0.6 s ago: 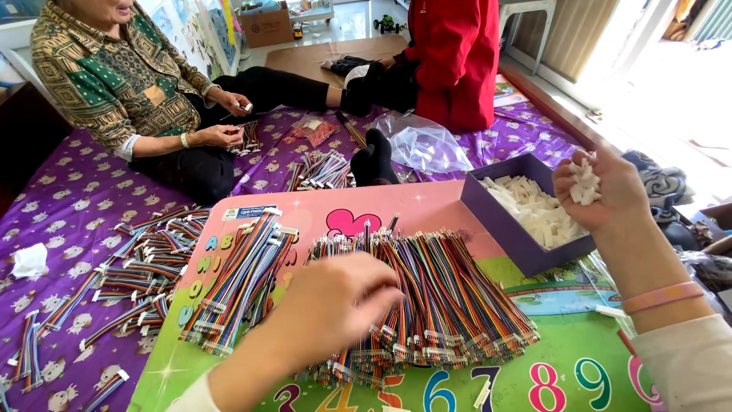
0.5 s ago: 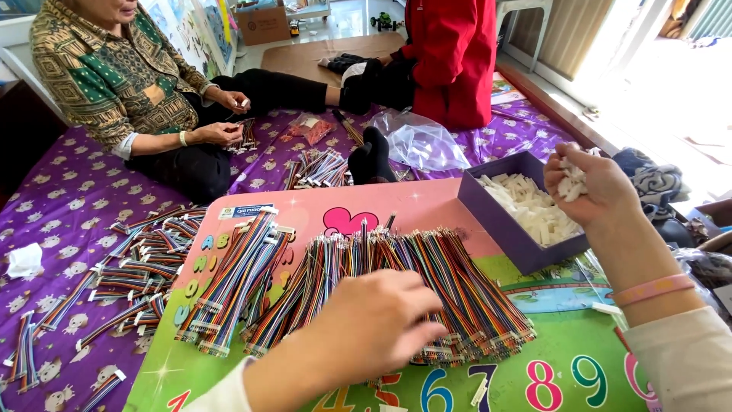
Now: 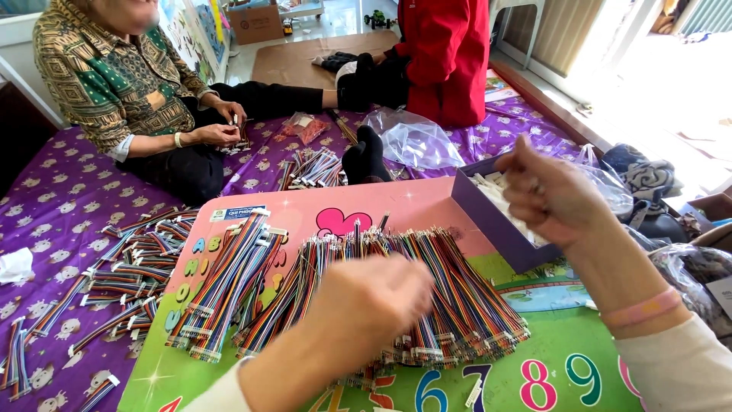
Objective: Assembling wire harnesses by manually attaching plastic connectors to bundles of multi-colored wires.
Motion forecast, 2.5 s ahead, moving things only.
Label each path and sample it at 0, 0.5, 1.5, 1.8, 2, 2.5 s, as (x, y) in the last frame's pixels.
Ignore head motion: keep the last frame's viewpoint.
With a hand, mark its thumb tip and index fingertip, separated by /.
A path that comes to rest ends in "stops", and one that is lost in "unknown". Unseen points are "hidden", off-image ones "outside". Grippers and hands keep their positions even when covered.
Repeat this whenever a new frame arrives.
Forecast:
handful of white plastic connectors: hidden hidden (445, 323) (428, 348) (430, 349) (477, 316)
multi-colored ribbon wire bundle: hidden (400, 238) (368, 241) (345, 271) (349, 283) (387, 357)
left hand: (423, 295)/(421, 294) (393, 301)/(388, 292) (395, 290)/(415, 289) (327, 231)/(351, 224) (335, 239)/(361, 231) (422, 326)/(436, 329)
right hand: (526, 136)/(506, 163) (420, 278)/(443, 308) (400, 326)/(409, 346) (384, 356)/(384, 368) (386, 367)/(409, 384) (447, 280)/(420, 291)

